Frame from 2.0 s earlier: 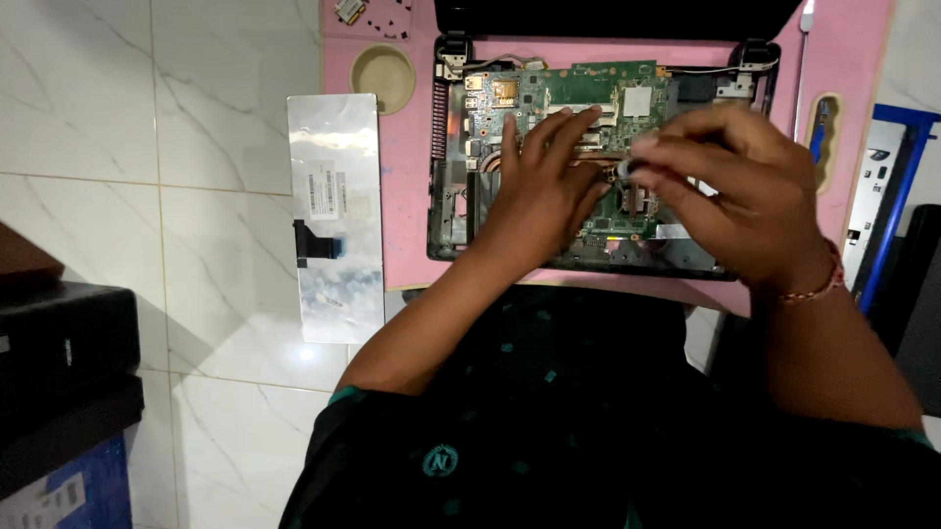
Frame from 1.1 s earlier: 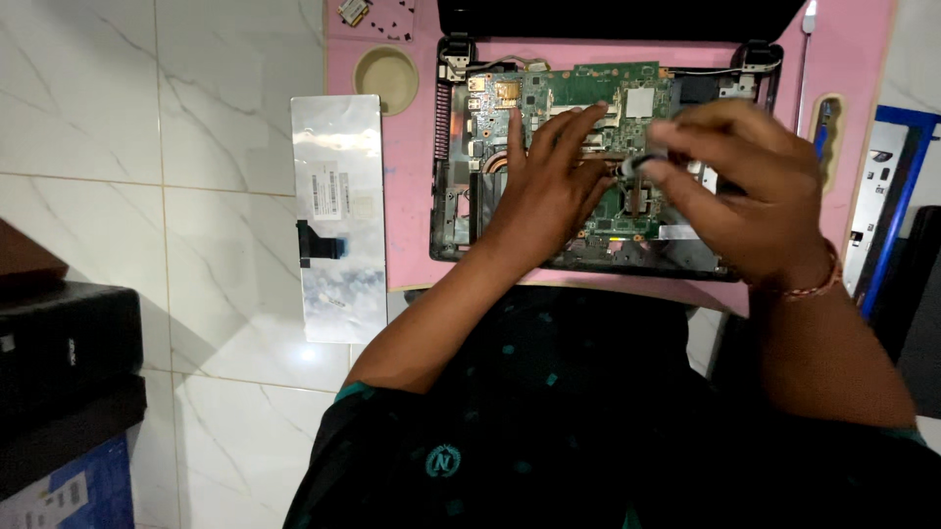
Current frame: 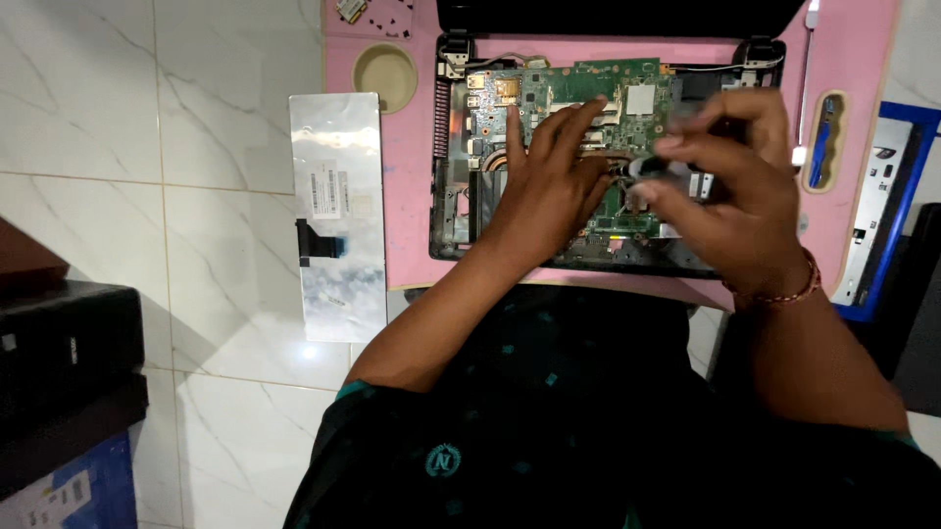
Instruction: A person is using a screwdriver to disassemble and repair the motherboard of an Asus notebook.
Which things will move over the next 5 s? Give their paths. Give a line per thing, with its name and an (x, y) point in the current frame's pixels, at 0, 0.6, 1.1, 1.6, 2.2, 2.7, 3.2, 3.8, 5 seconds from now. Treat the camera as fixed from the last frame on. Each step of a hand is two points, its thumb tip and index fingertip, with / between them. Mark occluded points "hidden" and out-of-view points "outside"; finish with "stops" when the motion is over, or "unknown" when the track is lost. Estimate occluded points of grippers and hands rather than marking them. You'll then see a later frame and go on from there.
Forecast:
black and silver precision screwdriver: (647, 168) (657, 166) (654, 169) (669, 164) (658, 183) (774, 138) (756, 143) (749, 150) (639, 145)
left hand: (613, 186)/(600, 179) (612, 185)/(602, 175) (612, 185)/(601, 177) (612, 182)/(598, 179) (610, 184)/(598, 177) (588, 161)/(579, 161) (386, 31)/(391, 30) (370, 11)/(366, 31) (504, 248)/(489, 168)
right hand: (657, 174)/(663, 139) (656, 176)/(677, 142) (656, 183)/(697, 127) (681, 168)/(702, 132) (655, 186)/(665, 166) (806, 119)/(905, 92) (786, 125)/(870, 95) (771, 129)/(848, 95) (640, 144)/(650, 110)

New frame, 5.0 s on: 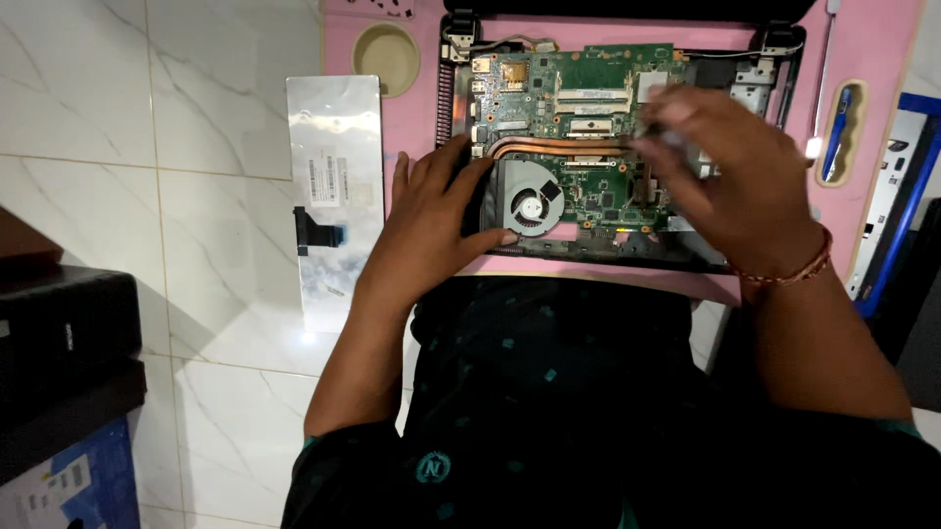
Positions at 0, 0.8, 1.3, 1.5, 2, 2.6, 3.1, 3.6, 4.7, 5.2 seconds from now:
black and silver precision screwdriver: (651, 134) (650, 123) (673, 105) (680, 96) (677, 99) (699, 87) (670, 109) (675, 106) (682, 103) (685, 111)
left hand: (508, 239)/(493, 156) (513, 238)/(491, 157) (513, 238)/(492, 156) (514, 236)/(492, 155) (516, 234)/(494, 150) (521, 224)/(492, 151) (570, 169)/(563, 140) (623, 149)/(612, 145) stops
right hand: (652, 132)/(664, 97) (636, 142)/(640, 108) (667, 109)/(669, 72) (653, 110)/(675, 54) (644, 109)/(667, 81) (652, 104)/(678, 54) (671, 110)/(672, 69) (680, 108)/(684, 59) (683, 108)/(692, 49) (680, 104)/(706, 49)

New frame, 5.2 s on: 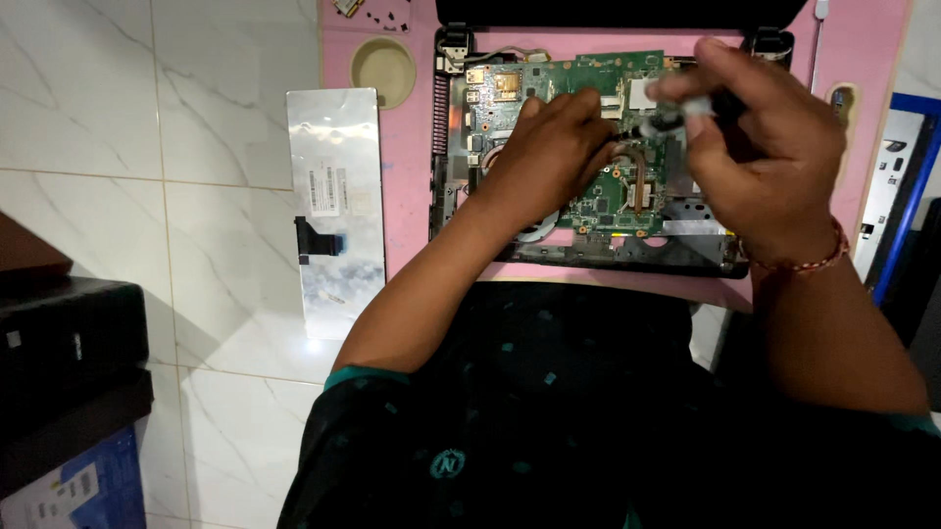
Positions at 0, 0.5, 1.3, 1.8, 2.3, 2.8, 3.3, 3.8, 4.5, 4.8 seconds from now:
black and silver precision screwdriver: (670, 118) (673, 113) (663, 110) (661, 104) (660, 108) (677, 104) (703, 106) (748, 89) stops
left hand: (616, 153)/(605, 147) (617, 154)/(609, 142) (620, 154)/(608, 143) (616, 153)/(609, 141) (616, 156)/(612, 139) (620, 155)/(613, 142) (619, 154)/(610, 141) (615, 152)/(610, 142) (589, 111)/(581, 114) (567, 112)/(560, 114)
right hand: (666, 111)/(688, 57) (650, 124)/(673, 58) (665, 113)/(671, 58) (646, 114)/(664, 63) (638, 126)/(656, 64) (651, 128)/(696, 38) (683, 118)/(794, 13) (768, 67)/(839, 17) (777, 66)/(834, 20) (768, 68)/(825, 19)

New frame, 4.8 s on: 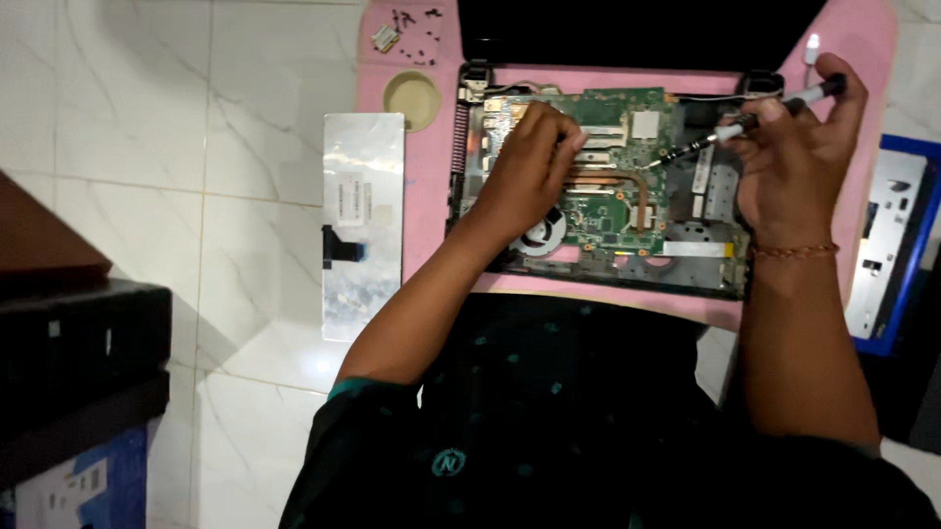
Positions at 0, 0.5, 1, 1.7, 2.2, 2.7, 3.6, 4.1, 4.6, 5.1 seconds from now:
black and silver precision screwdriver: (744, 126) (744, 127) (745, 127) (745, 124) (700, 127) (619, 131) (569, 150) (570, 166) (580, 140) (577, 138)
left hand: (576, 137)/(570, 140) (394, 51)/(401, 67) (384, 41)/(389, 57) (510, 204)/(497, 163) (532, 225)/(516, 178) stops
right hand: (762, 106)/(814, 65) (762, 104)/(817, 69) (764, 105)/(817, 70) (765, 106)/(828, 67) (711, 116)/(796, 54) (619, 131)/(662, 70) (553, 157)/(553, 130) (565, 180)/(552, 163) (556, 151)/(560, 118) (549, 162)/(555, 116)

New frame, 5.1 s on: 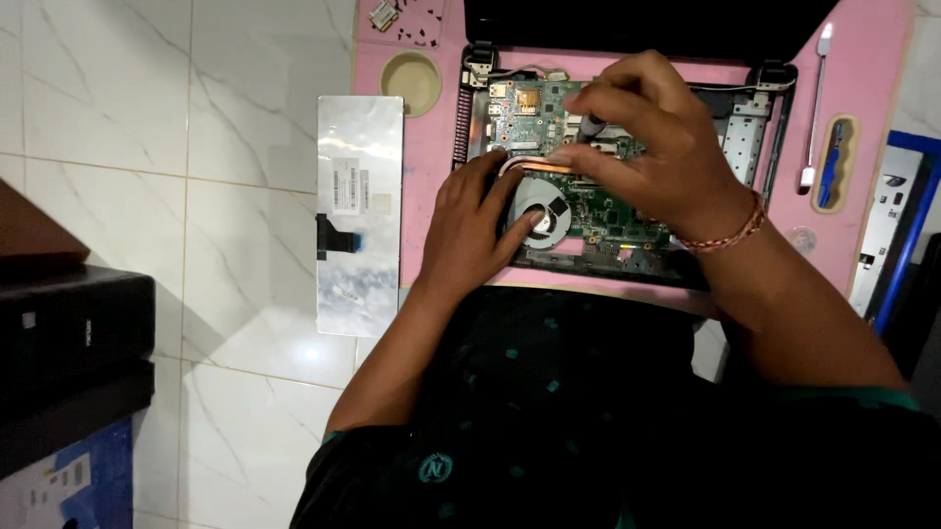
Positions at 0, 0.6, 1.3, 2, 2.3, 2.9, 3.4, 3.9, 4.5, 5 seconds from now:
right hand: (558, 152)/(567, 103) (575, 136)/(569, 101) (575, 124)/(578, 93) (562, 144)/(570, 89) (579, 122)/(577, 85) (565, 134)/(581, 82) (595, 120)/(584, 83) (575, 132)/(576, 92) (580, 125)/(584, 82) (580, 135)/(580, 97)

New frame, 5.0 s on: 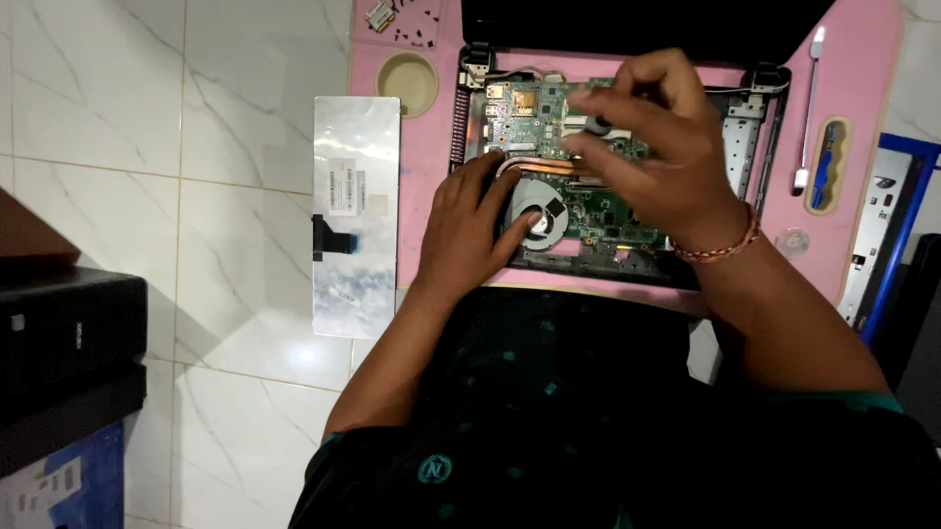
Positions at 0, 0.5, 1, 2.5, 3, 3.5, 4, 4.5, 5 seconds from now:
black and silver precision screwdriver: (595, 126) (595, 127) (592, 127) (617, 112) (604, 120) (606, 118) (607, 121) (714, 121) (698, 175)
left hand: (534, 216)/(519, 169) (534, 216)/(519, 169) (557, 197)/(541, 154) (576, 165)/(571, 154) (572, 165)/(573, 147) (575, 165)/(572, 150) (576, 165)/(572, 151) (575, 159)/(569, 156) (556, 135)/(551, 137)
right hand: (577, 136)/(577, 98) (591, 128)/(587, 79) (566, 142)/(574, 93) (597, 122)/(603, 62) (568, 142)/(592, 81) (584, 132)/(601, 80) (592, 141)/(599, 85) (701, 121)/(793, 59) (712, 160)/(785, 115)

